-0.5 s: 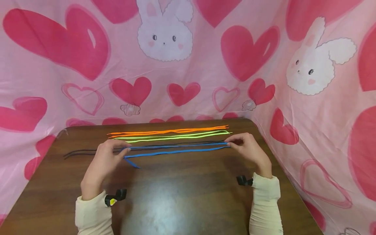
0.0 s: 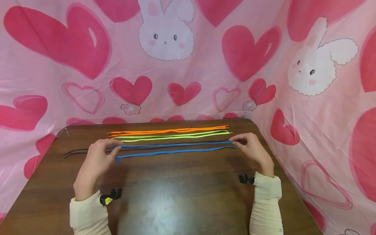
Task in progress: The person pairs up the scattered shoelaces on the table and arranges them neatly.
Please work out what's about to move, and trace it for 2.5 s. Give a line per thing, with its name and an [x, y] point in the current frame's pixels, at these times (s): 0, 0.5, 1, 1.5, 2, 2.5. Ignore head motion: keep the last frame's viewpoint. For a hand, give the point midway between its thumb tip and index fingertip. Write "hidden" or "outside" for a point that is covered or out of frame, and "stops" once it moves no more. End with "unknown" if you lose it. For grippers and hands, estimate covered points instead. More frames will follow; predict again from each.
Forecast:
blue shoelace: [173, 145] [173, 145] [171, 145] [170, 148] [170, 151] [171, 153]
left hand: [118, 147] [113, 146] [108, 150] [102, 153] [97, 157] [101, 162]
right hand: [232, 144] [235, 143] [236, 140] [237, 145] [239, 147] [239, 152]

